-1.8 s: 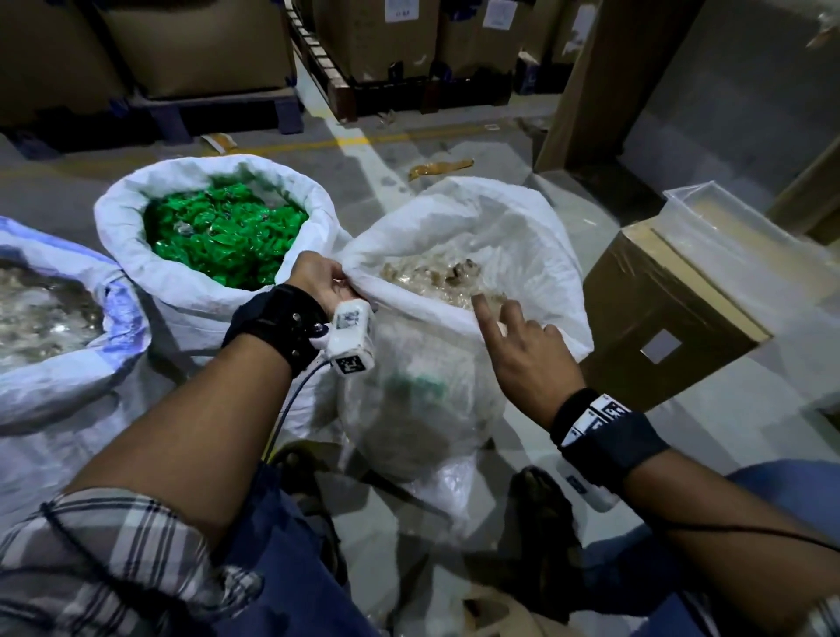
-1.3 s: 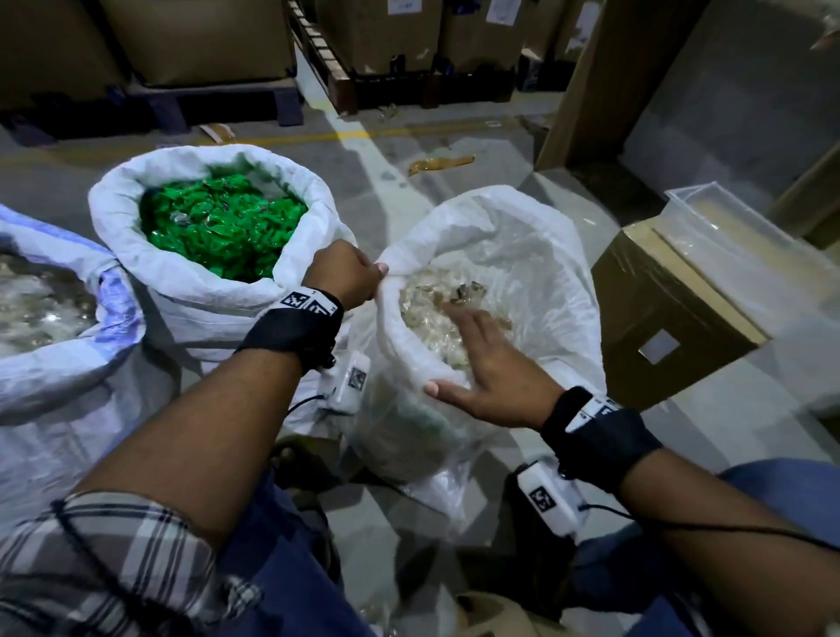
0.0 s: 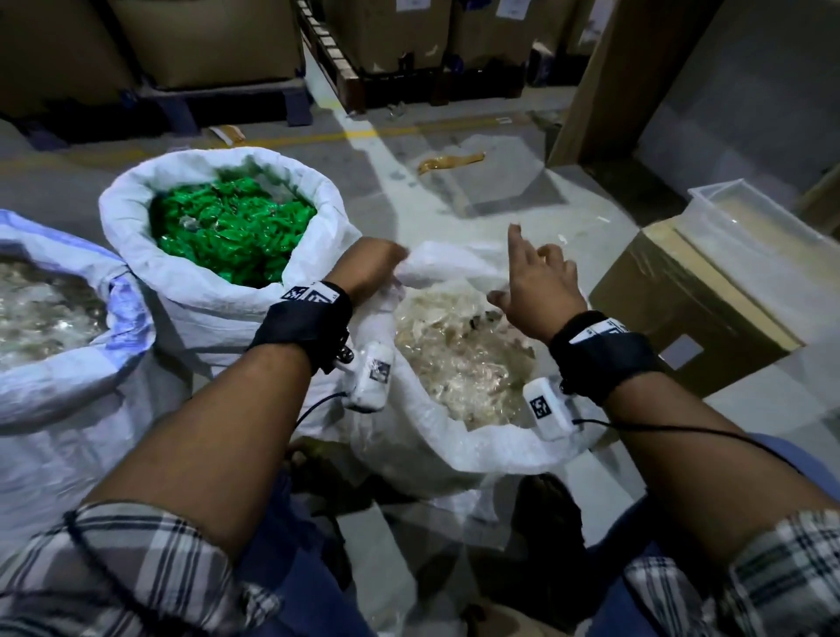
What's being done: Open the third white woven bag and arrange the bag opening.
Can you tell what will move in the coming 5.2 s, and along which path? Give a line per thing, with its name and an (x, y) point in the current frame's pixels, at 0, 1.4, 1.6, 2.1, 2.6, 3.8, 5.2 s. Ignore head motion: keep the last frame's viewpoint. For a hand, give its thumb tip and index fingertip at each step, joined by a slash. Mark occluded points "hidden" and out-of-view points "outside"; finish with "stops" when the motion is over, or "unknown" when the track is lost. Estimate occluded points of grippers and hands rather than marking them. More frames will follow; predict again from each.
white woven bag of clear plastic flakes: (466, 374) (459, 403) (462, 390) (454, 393) (459, 383) (459, 332) (466, 361)
left hand: (411, 255)/(413, 279) (379, 282)/(383, 290) (411, 262)/(395, 271) (375, 275)/(378, 277) (378, 275)/(383, 293) (323, 278)/(329, 276) (392, 291)/(407, 320)
right hand: (491, 293)/(516, 229) (518, 295)/(523, 292) (507, 294)/(527, 285) (531, 303)/(525, 319) (539, 291)/(549, 291) unknown

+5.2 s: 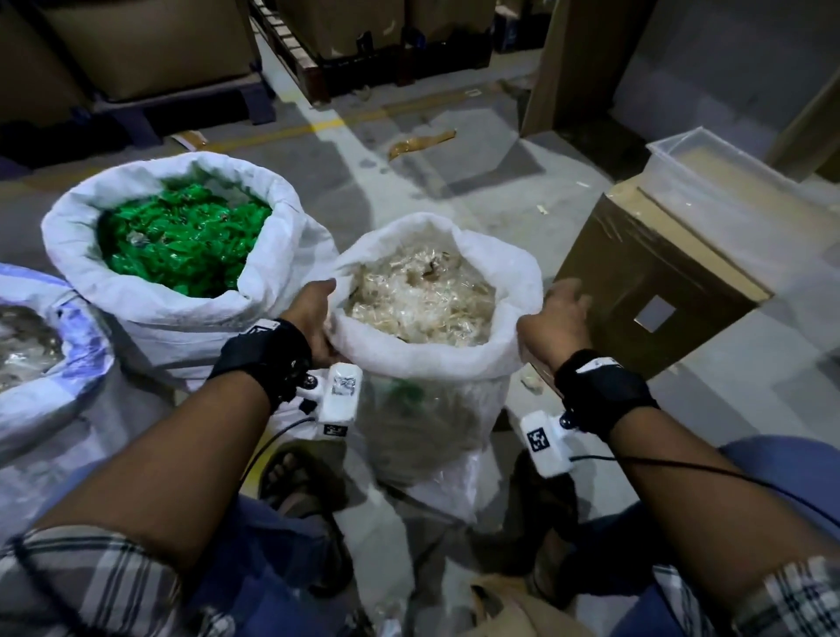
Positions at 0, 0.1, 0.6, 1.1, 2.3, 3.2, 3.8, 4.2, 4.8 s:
white woven bag of clear plastic flakes: (430, 348) (434, 351) (426, 339) (436, 357) (442, 389) (418, 407) (423, 377) (436, 364) (453, 345)
left hand: (346, 286)/(364, 314) (358, 297)/(357, 322) (314, 299)/(327, 299) (329, 320)/(328, 326) (343, 305)/(345, 325) (344, 294)/(353, 292) (341, 298)/(322, 326) unknown
right hand: (530, 325)/(558, 293) (533, 328)/(542, 310) (531, 325)/(522, 340) (531, 319)/(558, 290) (481, 295)/(474, 285) (464, 285)/(485, 314) (500, 312)/(505, 327) unknown

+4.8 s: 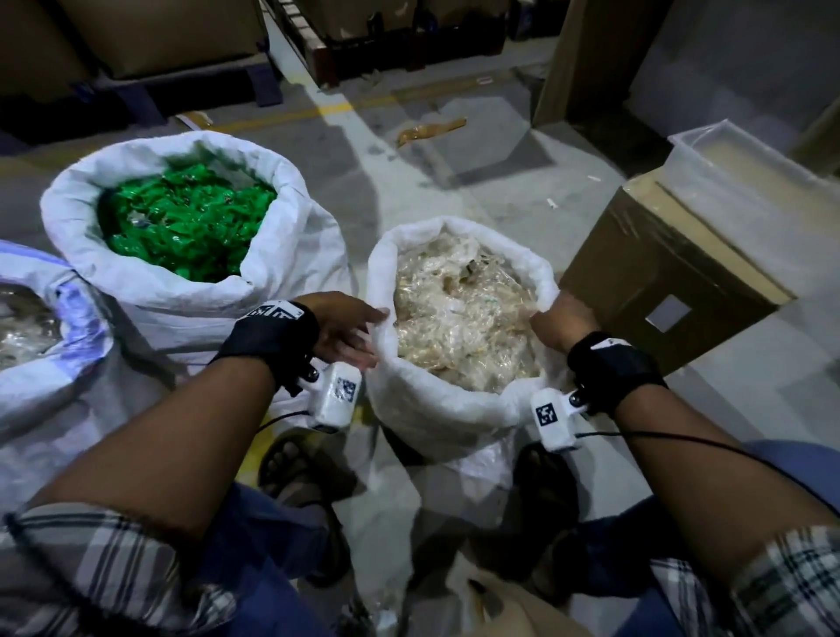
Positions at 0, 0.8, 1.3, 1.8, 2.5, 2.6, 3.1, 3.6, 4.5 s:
white woven bag of clear plastic flakes: (459, 339) (441, 323) (451, 344) (443, 330) (437, 355) (435, 354) (443, 339) (441, 268) (431, 229)
left hand: (389, 317)/(372, 338) (371, 274)/(364, 270) (379, 299)/(380, 302) (363, 275)/(377, 279) (366, 289)/(343, 300) (360, 278)/(339, 295) (366, 301)/(350, 310) (360, 161)/(352, 171) (345, 182)/(347, 179)
right hand: (532, 318)/(545, 304) (537, 277)/(536, 278) (516, 335)/(513, 338) (557, 286)/(535, 308) (516, 323)/(521, 330) (521, 318)/(519, 318) (522, 320)/(522, 316) (530, 213)/(520, 206) (431, 205)/(431, 195)

